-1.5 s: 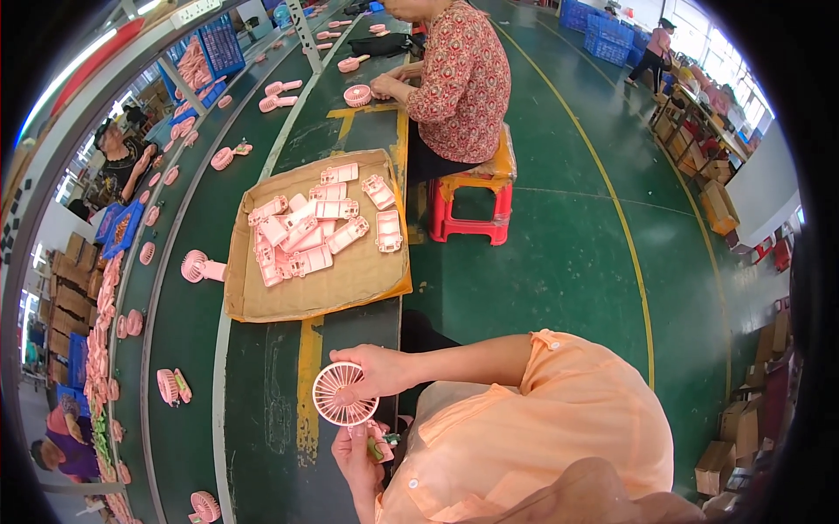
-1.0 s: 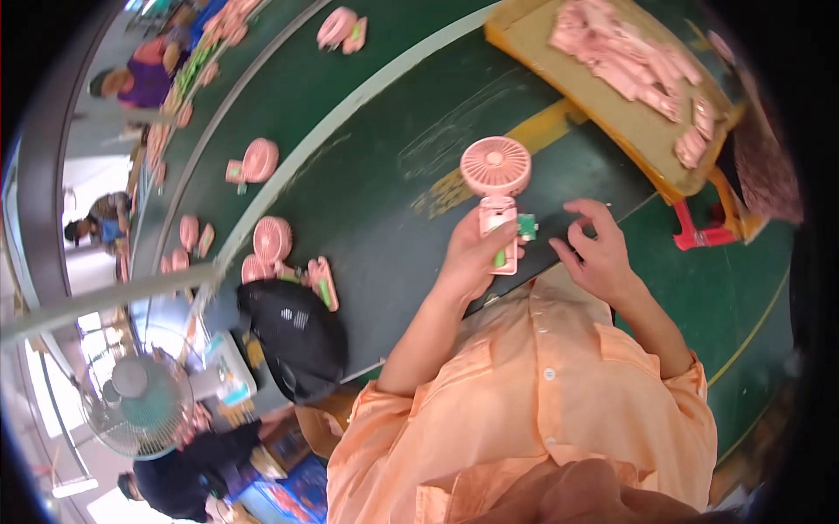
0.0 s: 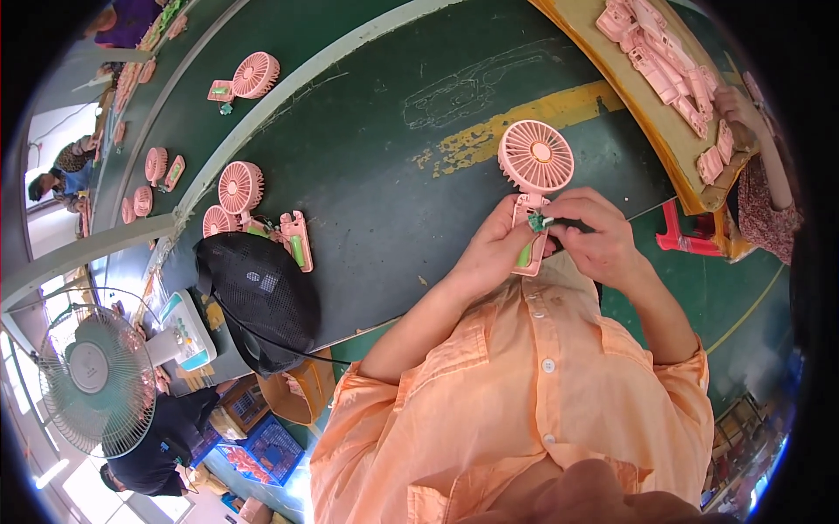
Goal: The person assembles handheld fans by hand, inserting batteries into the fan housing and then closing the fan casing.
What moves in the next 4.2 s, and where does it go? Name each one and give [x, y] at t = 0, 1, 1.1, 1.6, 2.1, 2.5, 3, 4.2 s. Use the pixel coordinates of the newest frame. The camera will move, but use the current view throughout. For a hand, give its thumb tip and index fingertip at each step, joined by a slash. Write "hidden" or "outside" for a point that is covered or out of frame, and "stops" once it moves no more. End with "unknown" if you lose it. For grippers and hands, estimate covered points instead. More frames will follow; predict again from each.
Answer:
pink handheld fan: [534, 190] [538, 195] [538, 195] [535, 197] [530, 191] [531, 193] [528, 189] [508, 172]
left hand: [533, 224]/[543, 205] [539, 231]/[553, 212] [537, 231]/[554, 212] [535, 232]/[551, 221] [531, 214]/[546, 212] [534, 217]/[547, 216] [529, 206]/[545, 206] [512, 188]/[526, 184]
right hand: [558, 228]/[573, 235] [559, 227]/[562, 234] [558, 227]/[561, 234] [553, 230]/[561, 238] [546, 221]/[551, 227] [545, 221]/[548, 228] [560, 217]/[564, 216] [683, 118]/[682, 104]

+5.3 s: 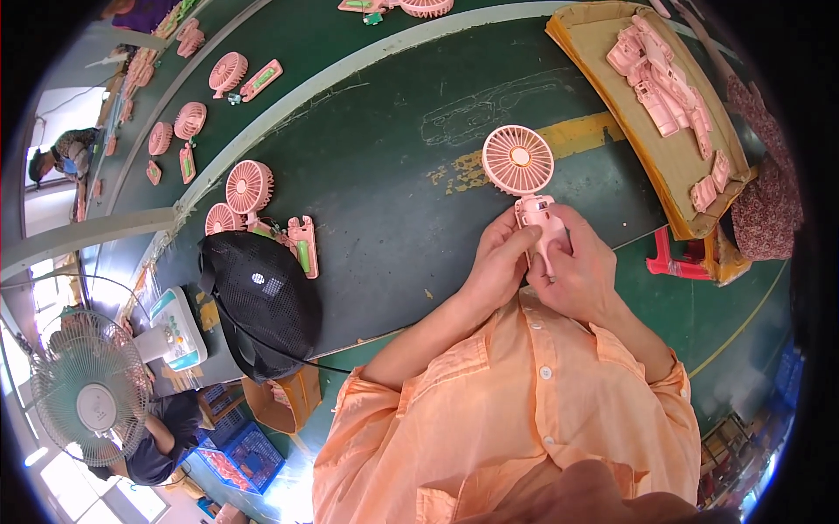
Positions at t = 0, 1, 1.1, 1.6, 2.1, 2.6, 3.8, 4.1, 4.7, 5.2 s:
pink handheld fan: [527, 195] [532, 196] [535, 194] [553, 180] outside outside stops
pink handheld fan: [241, 79] [241, 79] [241, 79] [241, 79] [241, 79] [291, 27] [580, 206] [700, 246] [689, 267] [645, 256]
pink handle cover: [544, 233] [537, 238] [538, 239] [555, 225] outside outside stops
left hand: [537, 225]/[546, 203] [541, 227]/[543, 203] [543, 231]/[543, 202] [553, 227]/[545, 181] [379, 44]/[348, 28] [330, 52]/[321, 35] [498, 233]/[476, 195] [541, 201]/[551, 200] [563, 225]/[571, 221] [579, 247]/[587, 250]
right hand: [544, 257]/[557, 249] [553, 232]/[557, 224] [561, 224]/[564, 217] [540, 208]/[530, 187] [541, 152]/[550, 152] [540, 154]/[549, 158] [561, 158]/[573, 130] [673, 181]/[644, 135] [664, 221]/[642, 174] [626, 216]/[625, 163]

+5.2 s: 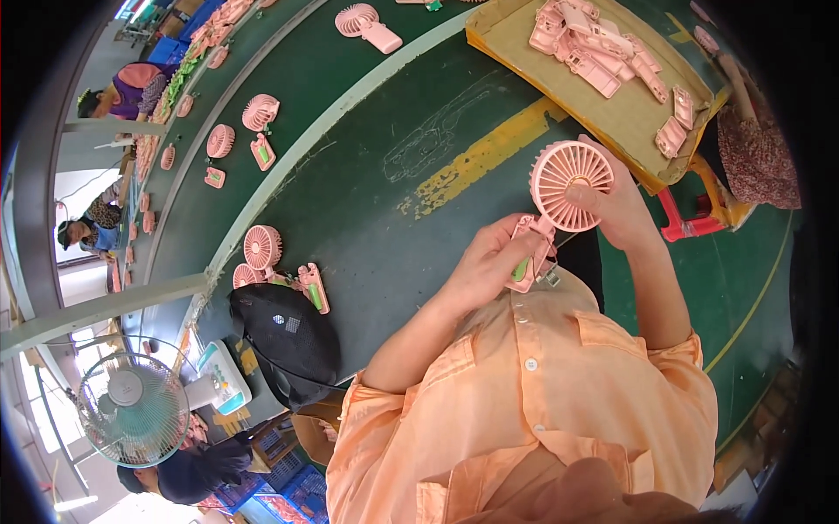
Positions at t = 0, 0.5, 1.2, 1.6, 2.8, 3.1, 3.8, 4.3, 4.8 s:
pink handheld fan: [553, 215] [509, 204] [504, 209] [497, 207] [500, 209] [498, 208] stops
left hand: [537, 232]/[550, 233] [512, 212]/[526, 223] [516, 219]/[531, 230] [516, 220]/[529, 225] [527, 246]/[537, 228] [528, 248]/[539, 228] [529, 244]/[538, 234] [521, 231]/[534, 231] [520, 224]/[535, 224]
right hand: [569, 188]/[572, 138] [543, 210]/[553, 201] [545, 238]/[547, 243] [558, 223]/[558, 218] [547, 237]/[551, 242] [546, 237]/[548, 240] [541, 240]/[546, 241] [530, 237]/[526, 232] [537, 226]/[541, 237]

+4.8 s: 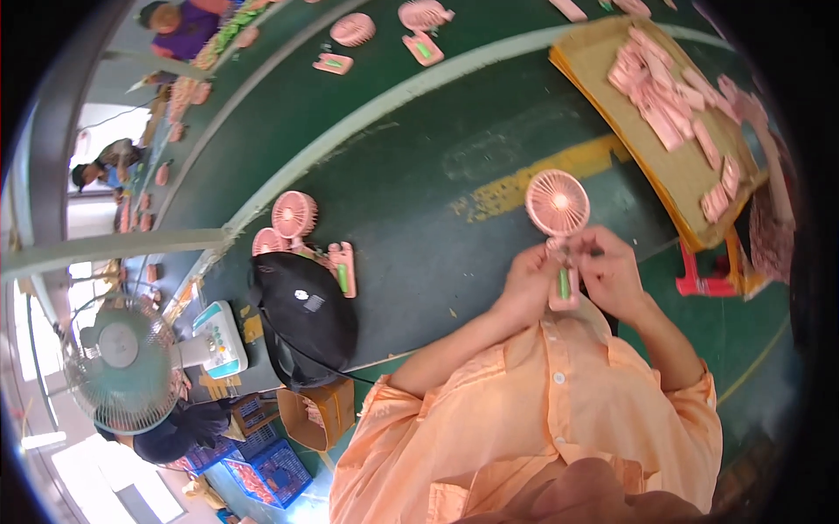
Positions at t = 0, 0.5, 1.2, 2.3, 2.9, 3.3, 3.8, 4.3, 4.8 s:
pink handheld fan: [560, 234] [559, 232] [557, 233] [547, 224] [545, 224] [547, 224] [572, 228] [509, 107] [374, 26]
pink handle cover: hidden hidden hidden [600, 237] [557, 257] [553, 255] [571, 269] [503, 141] [383, 43]
left hand: [563, 251]/[577, 254] [559, 249]/[574, 250] [551, 248]/[564, 246] [552, 243]/[565, 237] [558, 252]/[570, 239] [561, 249]/[570, 241] [575, 270]/[576, 227] [531, 143]/[523, 127] [409, 61]/[386, 36]
right hand: [580, 256]/[582, 268] [590, 275]/[584, 279] [599, 244]/[598, 236] [603, 261]/[612, 259] [558, 279]/[568, 273] [552, 277]/[561, 269] [566, 257]/[560, 235] [572, 164]/[575, 165] [570, 168]/[579, 172]

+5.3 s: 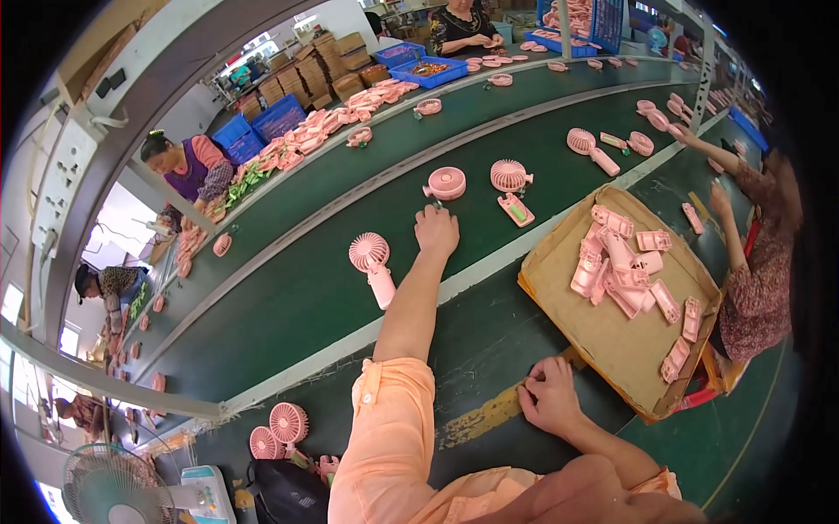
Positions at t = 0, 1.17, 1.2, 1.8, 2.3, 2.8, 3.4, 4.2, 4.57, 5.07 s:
pink handheld fan: [442, 196] [511, 474] [510, 477] [549, 455] [546, 477] [516, 469] [518, 460] stops
left hand: [454, 223]/[440, 210] [541, 487]/[540, 471] [538, 486]/[538, 471] [508, 461]/[516, 457] [543, 491]/[548, 478] [514, 460]/[525, 464] [527, 473]/[537, 462] stops
right hand: [525, 390]/[532, 390] [511, 447]/[522, 393] [511, 447]/[524, 392] [594, 408]/[576, 374] [555, 455]/[568, 396] [558, 466]/[562, 461] [546, 469]/[549, 475] [540, 471]/[542, 476] stops

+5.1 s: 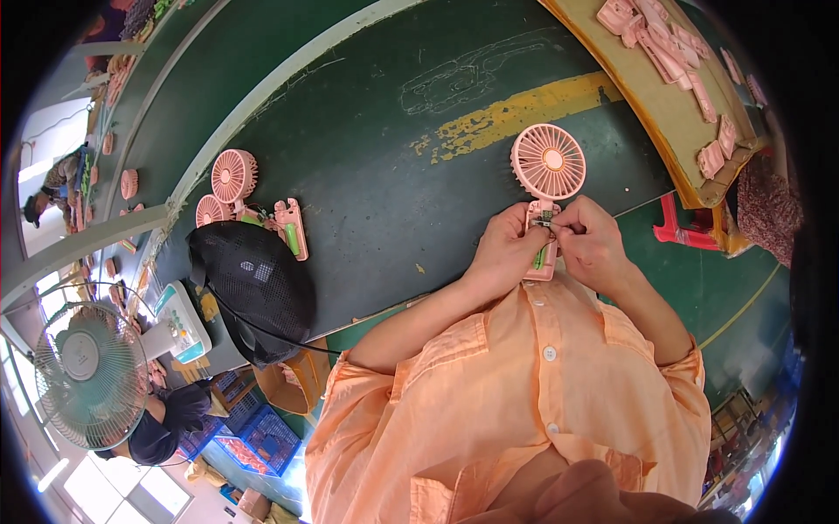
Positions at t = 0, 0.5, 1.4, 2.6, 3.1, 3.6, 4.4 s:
left hand: [544, 228]/[556, 218] [541, 225]/[558, 218] [543, 212]/[558, 214] [538, 204]/[552, 204] stops
right hand: [559, 229]/[566, 237] [560, 229]/[570, 239] [558, 224]/[564, 228] [570, 231]/[571, 238] [581, 214]/[573, 216] [578, 209]/[569, 215] [563, 258]/[560, 236]

